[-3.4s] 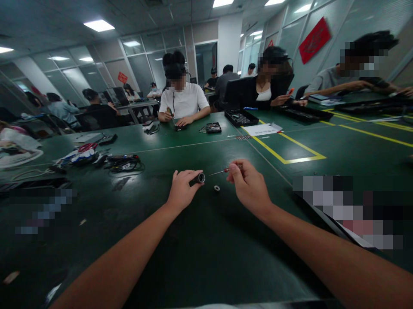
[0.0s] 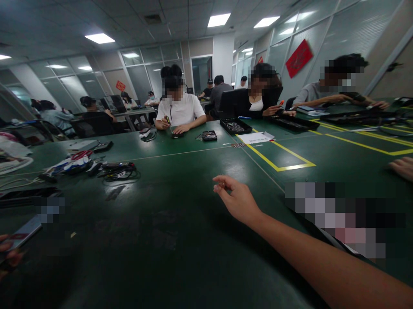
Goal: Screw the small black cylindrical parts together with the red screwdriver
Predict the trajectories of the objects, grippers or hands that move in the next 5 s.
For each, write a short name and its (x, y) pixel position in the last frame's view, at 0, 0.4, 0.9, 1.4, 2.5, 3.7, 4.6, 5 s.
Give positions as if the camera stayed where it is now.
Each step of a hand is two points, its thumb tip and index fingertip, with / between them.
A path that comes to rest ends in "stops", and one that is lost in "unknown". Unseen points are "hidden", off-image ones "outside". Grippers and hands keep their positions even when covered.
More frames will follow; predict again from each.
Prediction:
red screwdriver: (223, 183) (223, 183) (223, 181) (209, 179) (221, 175) (218, 182) (218, 187) (222, 178)
black cylindrical part: hidden hidden hidden (69, 206) (195, 185) (195, 189) stops
right hand: (216, 185)/(212, 181) (216, 186)/(212, 181) (216, 186)/(212, 180) (204, 202)/(200, 176) (225, 175)/(223, 172) (222, 174)/(217, 181) (220, 179)/(216, 181) (227, 168)/(224, 174)

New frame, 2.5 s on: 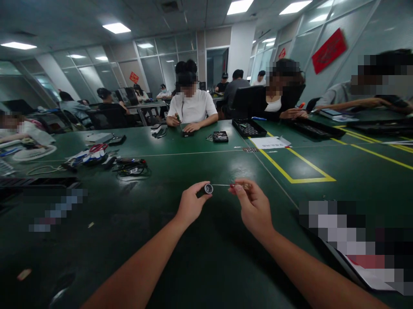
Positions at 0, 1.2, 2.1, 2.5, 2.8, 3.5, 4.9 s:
red screwdriver: (232, 185) (229, 192) (229, 197) (233, 188) (234, 187) (231, 194) (230, 194)
left hand: (210, 195)/(211, 182) (210, 199)/(212, 186) (209, 199)/(212, 188) (209, 198)/(213, 187) (209, 198)/(212, 186) (211, 200)/(214, 188) (210, 201)/(213, 190)
right hand: (237, 186)/(234, 182) (235, 186)/(228, 191) (231, 190)/(227, 191) (240, 179)/(235, 183) (241, 178)/(239, 183) (230, 183)/(239, 205) (231, 188)/(226, 181)

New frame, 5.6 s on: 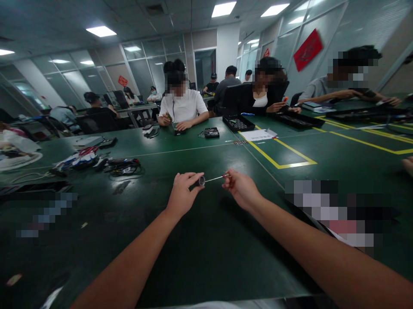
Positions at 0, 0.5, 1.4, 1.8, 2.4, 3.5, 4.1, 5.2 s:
black cylindrical part: (197, 183) (198, 185) (197, 185) (198, 185) (199, 186) hidden (206, 188) hidden
small silver ring insert: (202, 181) (202, 183) (202, 183) (202, 183) (213, 192) hidden hidden hidden
left hand: (201, 186)/(203, 174) (200, 189)/(203, 177) (202, 189)/(204, 178) (202, 188)/(204, 177) (202, 189)/(205, 178) (226, 200)/(223, 195) (216, 193)/(213, 190) unknown
right hand: (226, 167)/(226, 174) (224, 168)/(222, 174) (225, 168)/(220, 177) (226, 171)/(219, 176) (228, 167)/(228, 172) (230, 166)/(229, 165) (229, 166)/(228, 166) (226, 168)/(224, 168)

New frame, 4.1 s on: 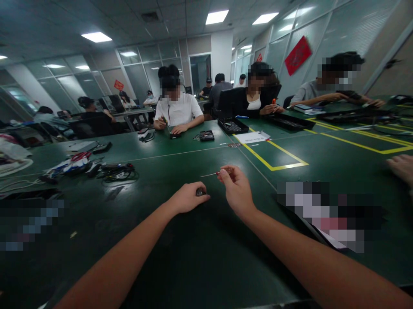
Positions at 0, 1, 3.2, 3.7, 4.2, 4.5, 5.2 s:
black cylindrical part: (200, 192) hidden hidden (112, 199) (183, 182) (185, 182) (190, 185)
small silver ring insert: hidden hidden hidden hidden (184, 182) (187, 182) (194, 183)
right hand: (221, 170)/(220, 169) (218, 171)/(217, 172) (215, 174)/(214, 175) (216, 174)/(214, 175) (217, 173)/(217, 172) (219, 171)/(216, 174) (211, 178)/(210, 176)

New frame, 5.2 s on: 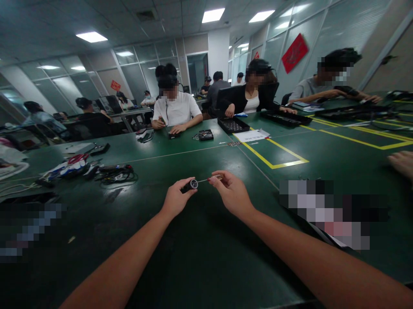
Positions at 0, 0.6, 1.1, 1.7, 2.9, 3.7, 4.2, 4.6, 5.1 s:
small silver ring insert: (194, 184) (194, 183) (193, 183) (193, 184) (196, 187) (197, 187) (200, 190) (200, 188) (199, 186)
right hand: (212, 178)/(210, 176) (210, 176)/(213, 187) (211, 175)/(220, 195) (212, 175)/(219, 194) (215, 179)/(211, 170) (217, 174)/(212, 177) (224, 167)/(222, 174) (223, 169)/(221, 174) (217, 170)/(224, 185)

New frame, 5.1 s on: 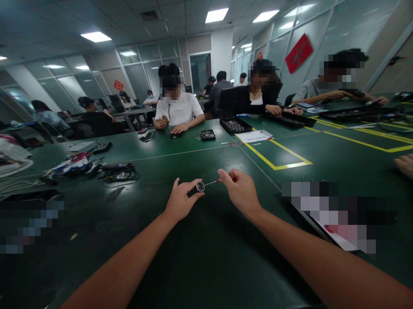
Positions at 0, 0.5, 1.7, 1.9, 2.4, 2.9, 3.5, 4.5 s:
right hand: (219, 170)/(226, 185) (216, 174)/(220, 185) (223, 172)/(217, 180) (221, 175)/(220, 175) (226, 168)/(224, 174) (220, 171)/(219, 177) (215, 178)/(215, 183) (225, 169)/(223, 176)

